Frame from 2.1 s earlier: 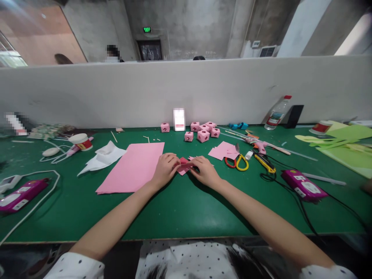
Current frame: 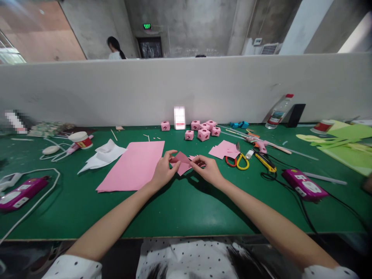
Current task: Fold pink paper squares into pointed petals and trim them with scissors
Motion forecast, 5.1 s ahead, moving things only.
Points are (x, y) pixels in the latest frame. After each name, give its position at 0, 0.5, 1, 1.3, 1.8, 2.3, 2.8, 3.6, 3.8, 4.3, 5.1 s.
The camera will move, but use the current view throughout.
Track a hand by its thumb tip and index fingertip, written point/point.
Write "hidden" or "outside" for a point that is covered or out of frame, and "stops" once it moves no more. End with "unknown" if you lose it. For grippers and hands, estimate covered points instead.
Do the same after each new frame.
folded pink paper piece: (183, 164) (182, 163) (182, 166) (183, 167) (192, 161) (191, 162) (191, 162) (187, 165) (188, 164) (186, 163) (183, 163)
left hand: (179, 161)/(176, 152) (182, 163)/(180, 155) (182, 166)/(183, 157) (186, 168)/(184, 158) (186, 166)/(186, 168) (184, 164)/(185, 169) (185, 164)/(185, 170) (181, 163)/(180, 168) (181, 164)/(180, 168) (180, 162)/(178, 166) (178, 161)/(177, 165)
right hand: (190, 163)/(191, 165) (187, 165)/(188, 168) (184, 174)/(184, 166) (183, 174)/(182, 169) (192, 160)/(190, 162) (191, 162)/(190, 164) (190, 162)/(190, 165) (190, 163)/(191, 169) (190, 163)/(191, 169) (187, 165)/(189, 171) (186, 169)/(188, 167)

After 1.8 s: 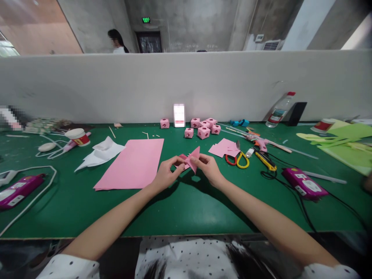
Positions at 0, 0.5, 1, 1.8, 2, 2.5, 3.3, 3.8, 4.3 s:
folded pink paper piece: (191, 160) (191, 160) (191, 160) (187, 163) (187, 163) (185, 162) (183, 162) (182, 162) (185, 163)
left hand: (185, 164)/(186, 166) (184, 162)/(184, 167) (185, 162)/(184, 168) (181, 162)/(179, 166) (181, 162)/(179, 166) (179, 160)/(178, 165) stops
right hand: (192, 158)/(189, 161) (190, 160)/(190, 162) (189, 161)/(190, 163) (189, 161)/(191, 167) (189, 161)/(190, 168) (187, 164)/(188, 169) (186, 168)/(187, 165) (186, 170)/(186, 165) (191, 161)/(189, 164)

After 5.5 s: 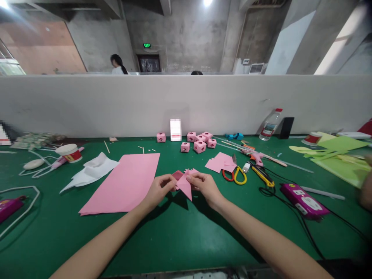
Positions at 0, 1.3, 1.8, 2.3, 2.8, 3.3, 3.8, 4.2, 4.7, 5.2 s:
folded pink paper piece: (184, 184) (185, 190) (184, 191) (184, 193) (183, 189) (185, 189) (182, 183) (183, 181) stops
left hand: (178, 181)/(175, 188) (185, 188)/(182, 192) (185, 189)/(182, 194) (185, 190)/(182, 196) (184, 185)/(181, 189) (182, 183)/(180, 186) (180, 186)/(180, 187) (180, 184)/(178, 187) (179, 183)/(177, 187) (176, 179)/(176, 182)
right hand: (187, 177)/(186, 179) (185, 179)/(184, 182) (185, 179)/(186, 183) (186, 179)/(187, 183) (184, 179)/(184, 183) (182, 185)/(183, 188) (184, 185)/(184, 185) (192, 176)/(192, 178) (197, 172)/(197, 174) (196, 170)/(194, 169)

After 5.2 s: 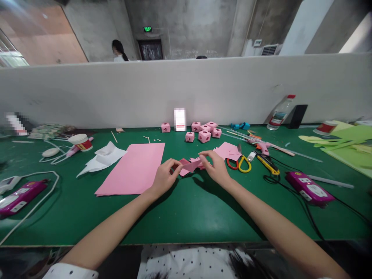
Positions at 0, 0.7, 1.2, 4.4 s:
left hand: (182, 166)/(182, 169) (184, 171)/(183, 172) (173, 162)/(173, 165) (184, 171)/(186, 170)
right hand: (201, 157)/(199, 157) (187, 172)/(187, 173) (191, 169)/(191, 170) (206, 226)/(196, 224)

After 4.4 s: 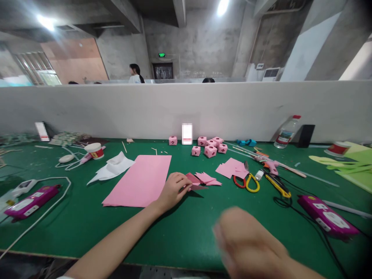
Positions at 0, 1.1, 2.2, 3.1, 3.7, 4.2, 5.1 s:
left hand: (191, 186)/(192, 185) (188, 183)/(188, 186) (186, 180)/(188, 177) (185, 181)/(188, 177) (186, 182)/(189, 179) (190, 183)/(185, 166) (191, 183)/(190, 181)
right hand: (215, 248)/(205, 244) (204, 179)/(203, 181) (219, 172)/(218, 176) (197, 184)/(193, 176) (193, 180)/(194, 181) (199, 176)/(197, 175) (193, 190)/(191, 185)

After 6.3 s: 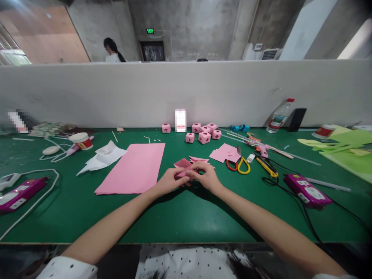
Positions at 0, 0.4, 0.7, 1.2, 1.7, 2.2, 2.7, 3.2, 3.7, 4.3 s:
folded pink paper piece: (184, 174) (184, 174) (184, 174) (185, 174) (185, 175) (186, 174) (186, 174) (184, 167) stops
left hand: (191, 178)/(194, 175) (189, 178)/(191, 175) (189, 178)/(190, 178) (190, 178)/(190, 178) (190, 179)/(190, 180) (188, 180)/(185, 182) (187, 180)/(182, 183) (186, 172)/(183, 172) (186, 173)/(185, 172) (183, 168)/(184, 167)
right hand: (187, 172)/(187, 171) (186, 172)/(188, 173) (186, 171)/(186, 172) (187, 170)/(186, 171) (187, 171)/(186, 172) (186, 171)/(186, 173) (186, 171)/(185, 173) (185, 174)/(186, 167) (188, 173)/(191, 174) (196, 161)/(195, 167)

